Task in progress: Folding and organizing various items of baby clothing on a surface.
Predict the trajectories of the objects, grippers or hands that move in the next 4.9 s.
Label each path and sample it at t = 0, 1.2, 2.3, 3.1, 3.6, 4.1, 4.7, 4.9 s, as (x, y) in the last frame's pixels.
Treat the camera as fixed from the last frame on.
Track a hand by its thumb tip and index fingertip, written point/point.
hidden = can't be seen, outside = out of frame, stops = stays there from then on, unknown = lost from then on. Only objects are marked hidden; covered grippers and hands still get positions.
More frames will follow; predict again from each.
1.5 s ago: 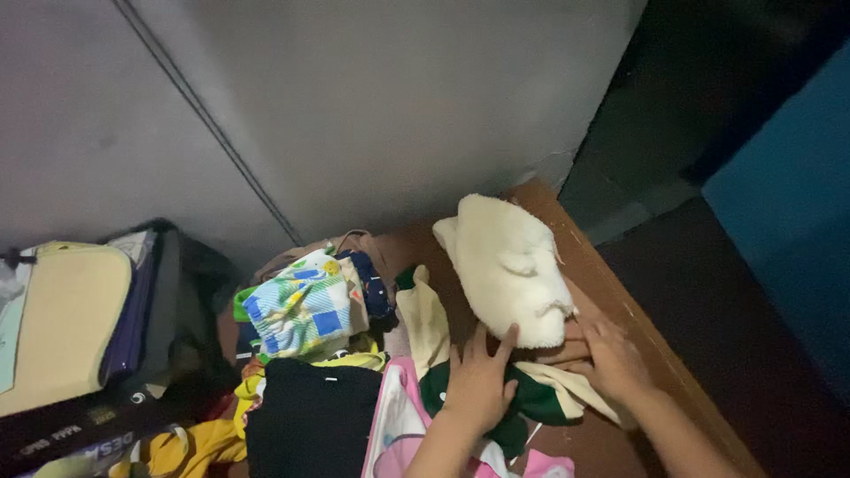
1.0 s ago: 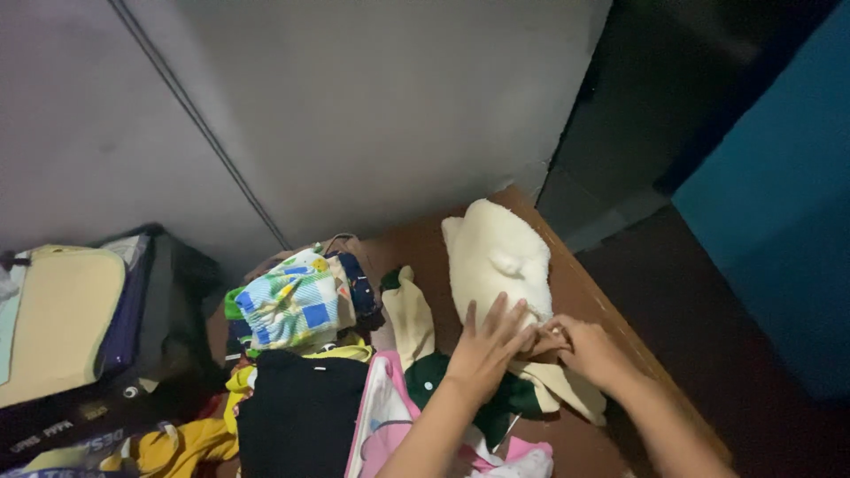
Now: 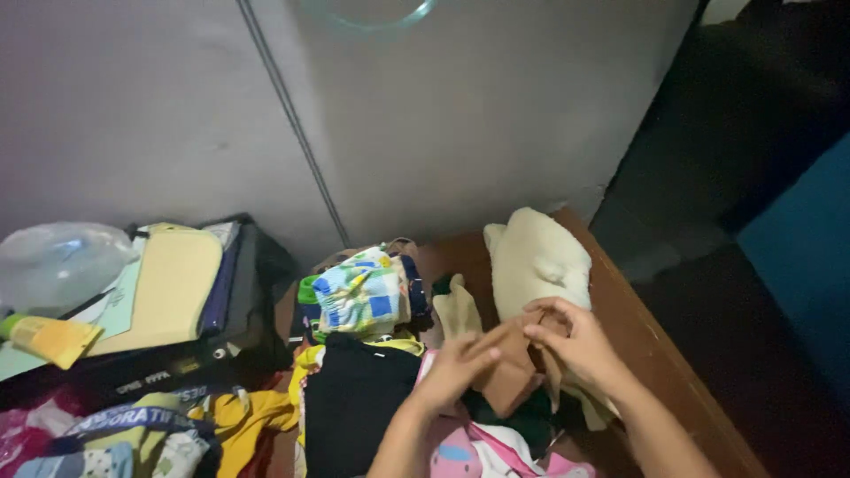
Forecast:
brown cloth garment: (511, 365) (469, 364) (441, 402) (476, 318) (467, 310) (486, 331) (504, 285) (457, 310)
left hand: (496, 354)/(489, 350) (463, 337)/(447, 324) (458, 312)/(461, 300) (337, 309)/(340, 324) (381, 247)/(388, 257) (396, 323)/(378, 330) (435, 322)/(432, 249) (444, 290)/(406, 217)
right hand: (527, 330)/(526, 312) (475, 312)/(470, 309) (466, 322)/(449, 281) (578, 199)/(554, 219) (524, 218)/(500, 233) (558, 195)/(535, 212) (567, 195)/(545, 206) (507, 253)/(493, 259)

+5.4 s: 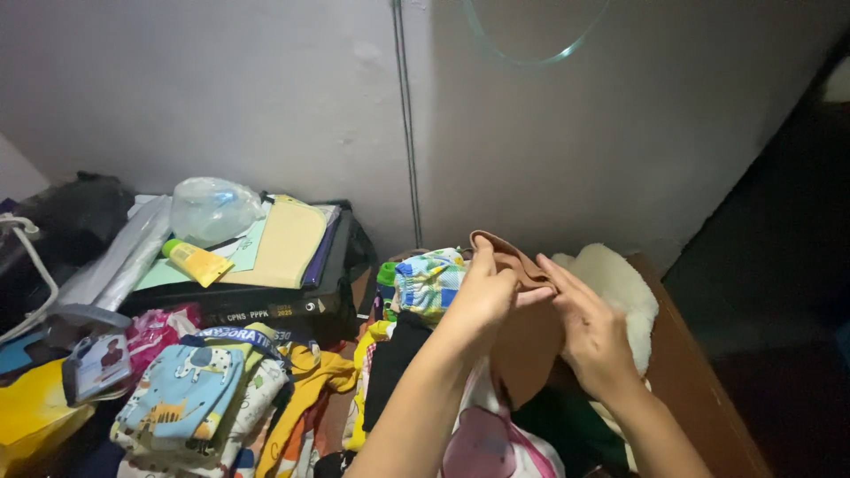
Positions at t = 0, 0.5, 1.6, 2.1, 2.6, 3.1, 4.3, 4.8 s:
brown cloth garment: (527, 325) (540, 308) (530, 301) (540, 318) (520, 349) (517, 348) (626, 395) outside
left hand: (512, 278)/(486, 233) (531, 288)/(491, 245) (493, 256)/(487, 230) (518, 330)/(513, 287) (501, 297)/(497, 282) (486, 316)/(481, 288) (575, 339)/(569, 328) (674, 439)/(661, 394)
right hand: (561, 286)/(545, 265) (573, 288)/(582, 278) (596, 274)/(589, 270) (595, 271)/(594, 244) (554, 330)/(545, 325) (556, 346)/(554, 336) (642, 380)/(642, 349) (770, 474)/(764, 461)

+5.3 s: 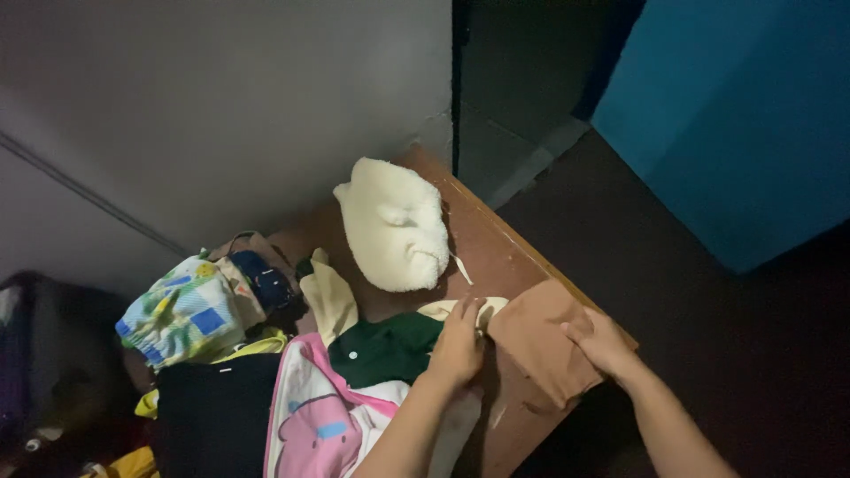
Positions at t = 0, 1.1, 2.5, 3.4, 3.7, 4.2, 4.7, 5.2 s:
brown cloth garment: (547, 340) (516, 333) (506, 335) stops
white cotton swab: (499, 418) (499, 418) (451, 390) (263, 370) (142, 441) outside outside outside
left hand: (476, 337)/(482, 299) (439, 343)/(444, 327) (437, 375)/(435, 363) (253, 385)/(264, 389) outside/(109, 472) outside outside outside
right hand: (560, 325)/(559, 313) (533, 323)/(536, 288) (465, 386)/(463, 376) (277, 395)/(281, 381) (150, 471)/(146, 450) outside outside outside

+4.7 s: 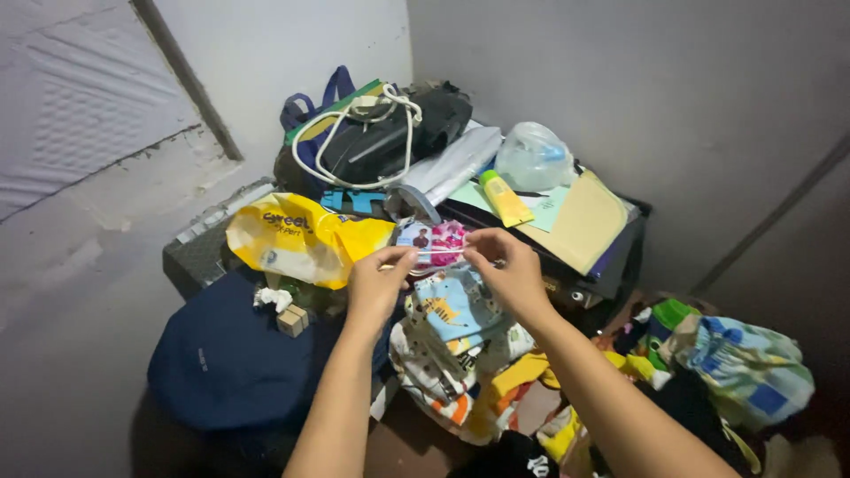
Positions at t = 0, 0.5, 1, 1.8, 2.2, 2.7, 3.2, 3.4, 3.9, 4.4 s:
left hand: (414, 255)/(415, 252) (400, 228)/(400, 231) (450, 238)/(441, 219) (749, 342)/(750, 323) (831, 446)/(833, 425) outside outside outside outside outside
right hand: (467, 251)/(470, 239) (447, 224)/(449, 219) (484, 226)/(484, 220) outside outside outside outside outside outside outside

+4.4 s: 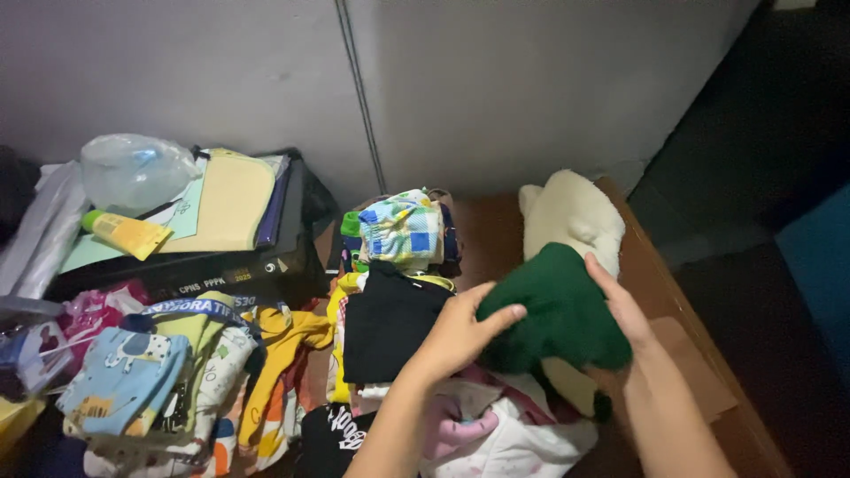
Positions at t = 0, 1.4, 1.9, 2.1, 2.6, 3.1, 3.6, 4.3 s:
green baby jacket with cream sleeves: (555, 312) (549, 279) (530, 266) (554, 269) (553, 282) (555, 309) (521, 335) (502, 296)
left hand: (521, 311)/(517, 301) (517, 265)/(527, 241) (458, 239)/(472, 228) (463, 250)/(472, 239) (451, 237)/(432, 217) (441, 288)/(460, 259) (553, 278)/(545, 261) (430, 209)/(426, 197)
right hand: (588, 255)/(543, 266) (596, 257)/(612, 211) (614, 261)/(600, 258) (632, 247)/(621, 247) (649, 252)/(653, 237) (672, 260)/(664, 259) (574, 265)/(572, 232) (598, 273)/(587, 294)

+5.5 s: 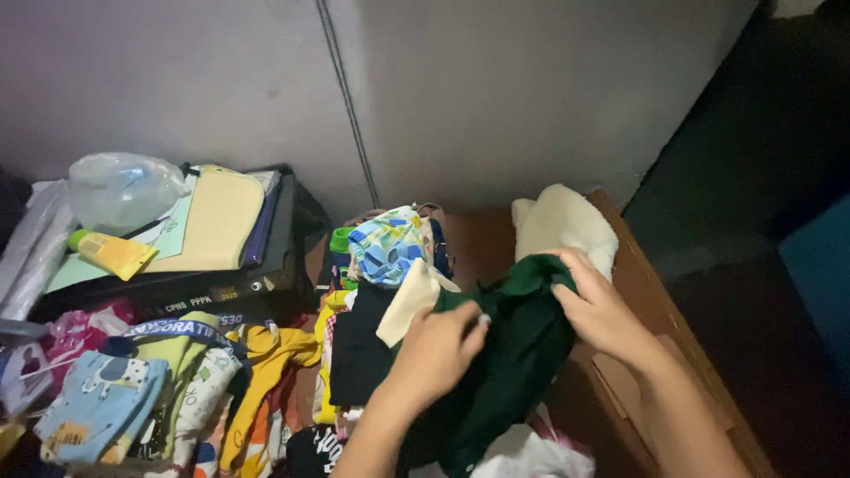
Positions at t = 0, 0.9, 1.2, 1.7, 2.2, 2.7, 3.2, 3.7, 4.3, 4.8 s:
green baby jacket with cream sleeves: (498, 358) (476, 333) (476, 357) (473, 362) (468, 356) (479, 358) (472, 365) (471, 368) stops
left hand: (487, 331)/(479, 326) (386, 249)/(390, 247) (467, 289)/(456, 278) (484, 301)/(455, 249) (457, 277)/(450, 270) (444, 300)/(428, 280) (451, 294)/(438, 289) (456, 309)/(450, 303) (468, 283)/(463, 278) (462, 280)/(458, 279)
right hand: (555, 288)/(542, 257) (603, 254)/(574, 258) (530, 304)/(503, 275) (507, 307)/(485, 265) (516, 299)/(510, 260) (507, 287)/(500, 271) (498, 293)/(478, 268) (497, 310)/(492, 299) (492, 293)/(492, 285) (497, 294)/(495, 288)

